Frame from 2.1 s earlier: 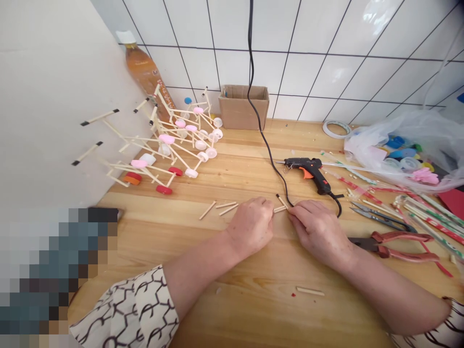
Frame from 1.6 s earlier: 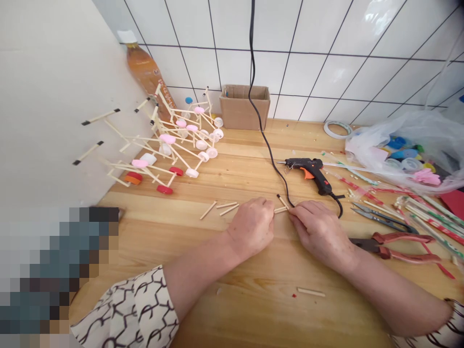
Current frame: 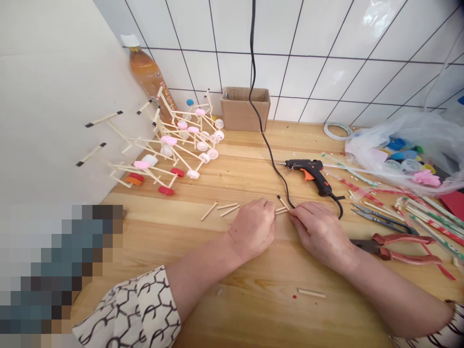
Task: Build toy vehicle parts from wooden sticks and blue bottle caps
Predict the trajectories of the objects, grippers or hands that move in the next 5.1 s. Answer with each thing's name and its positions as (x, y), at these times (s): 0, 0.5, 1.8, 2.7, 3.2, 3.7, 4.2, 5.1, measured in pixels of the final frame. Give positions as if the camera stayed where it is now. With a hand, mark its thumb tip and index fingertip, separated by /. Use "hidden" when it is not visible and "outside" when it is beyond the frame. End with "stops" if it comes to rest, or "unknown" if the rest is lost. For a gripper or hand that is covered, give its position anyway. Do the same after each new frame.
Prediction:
left hand: (270, 215)/(272, 219) (270, 214)/(272, 217) (265, 214)/(265, 220) (261, 216)/(265, 219) (267, 216)/(266, 217) (265, 214)/(266, 216) (265, 216)/(266, 218) (248, 220)/(252, 222)

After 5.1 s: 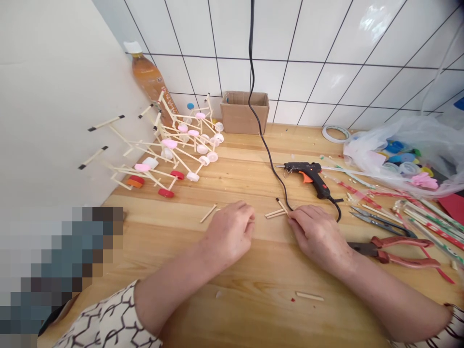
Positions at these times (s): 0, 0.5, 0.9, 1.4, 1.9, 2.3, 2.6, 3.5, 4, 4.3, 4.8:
short wooden stick: (276, 216) (276, 216) (274, 216) (276, 239) (278, 243) stops
short wooden stick: (226, 214) (226, 214) (226, 213) (234, 219) (266, 222) (271, 218) stops
left hand: (247, 223)/(251, 224) (225, 217)/(229, 221) (220, 216)/(223, 221) (225, 220)/(227, 227) (260, 223)/(260, 228) (267, 221)/(267, 223) (261, 221)/(262, 222) (263, 218)/(266, 219) (265, 215)/(265, 219) stops
right hand: (290, 218)/(289, 222) (289, 219)/(283, 214) (286, 222)/(278, 220) (282, 235)/(281, 243) (292, 216)/(288, 222) (290, 217)/(288, 223) (290, 218)/(288, 223) (287, 219)/(287, 222) (287, 218)/(287, 222) (287, 218)/(284, 219) (286, 217)/(281, 220)

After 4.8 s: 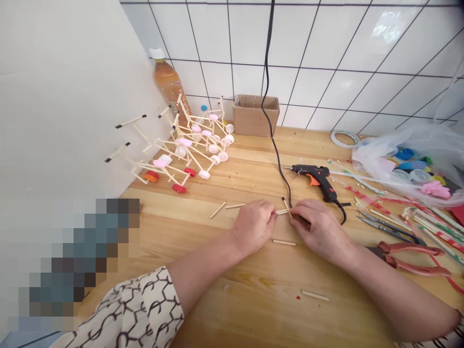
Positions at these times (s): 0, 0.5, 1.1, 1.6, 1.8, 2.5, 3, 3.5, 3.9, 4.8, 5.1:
left hand: (274, 214)/(274, 218) (273, 214)/(273, 220) (273, 214)/(273, 220) (274, 214)/(274, 220) (275, 215)/(273, 219) (276, 214)/(274, 219) (260, 216)/(264, 219) (267, 214)/(270, 219) (268, 215)/(271, 217) (271, 214)/(276, 219) (272, 215)/(274, 221)

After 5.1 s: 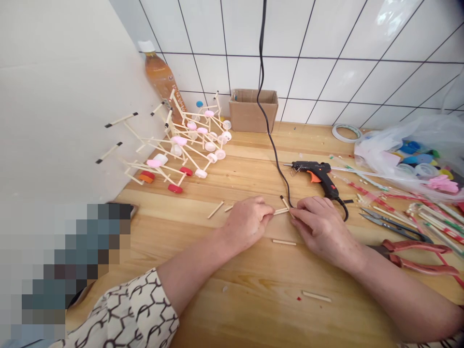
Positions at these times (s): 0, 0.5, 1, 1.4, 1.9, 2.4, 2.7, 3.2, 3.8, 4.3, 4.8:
left hand: (271, 214)/(274, 220) (272, 214)/(276, 221) (272, 215)/(276, 217) (269, 217)/(274, 216) (265, 216)/(267, 220) (272, 216)/(272, 216) (271, 214)/(272, 219) (270, 213)/(272, 221) (271, 214)/(272, 220) (258, 219)/(264, 214) (273, 215)/(274, 217)

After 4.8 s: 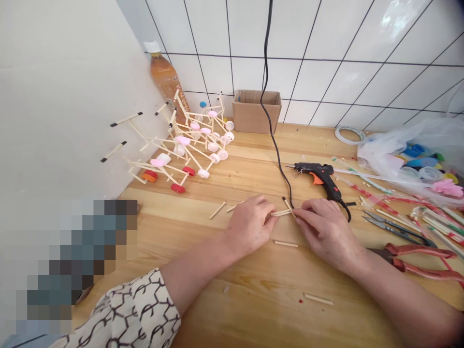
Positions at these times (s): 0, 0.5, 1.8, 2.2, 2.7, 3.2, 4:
black hot glue gun with orange trigger: (322, 174) (322, 174) (321, 174) (324, 172) (346, 161) (348, 155) (334, 169)
left hand: (275, 217)/(276, 218) (273, 215)/(274, 217) (270, 212)/(273, 214) (270, 212)/(273, 215) (271, 218)/(272, 218) (266, 221)/(271, 216) (266, 218)/(268, 222)
right hand: (299, 217)/(292, 217) (308, 210)/(302, 210) (318, 179)/(330, 189) (323, 176)/(330, 187) (344, 167)/(350, 176) (351, 162)/(357, 162) (336, 173)/(339, 183)

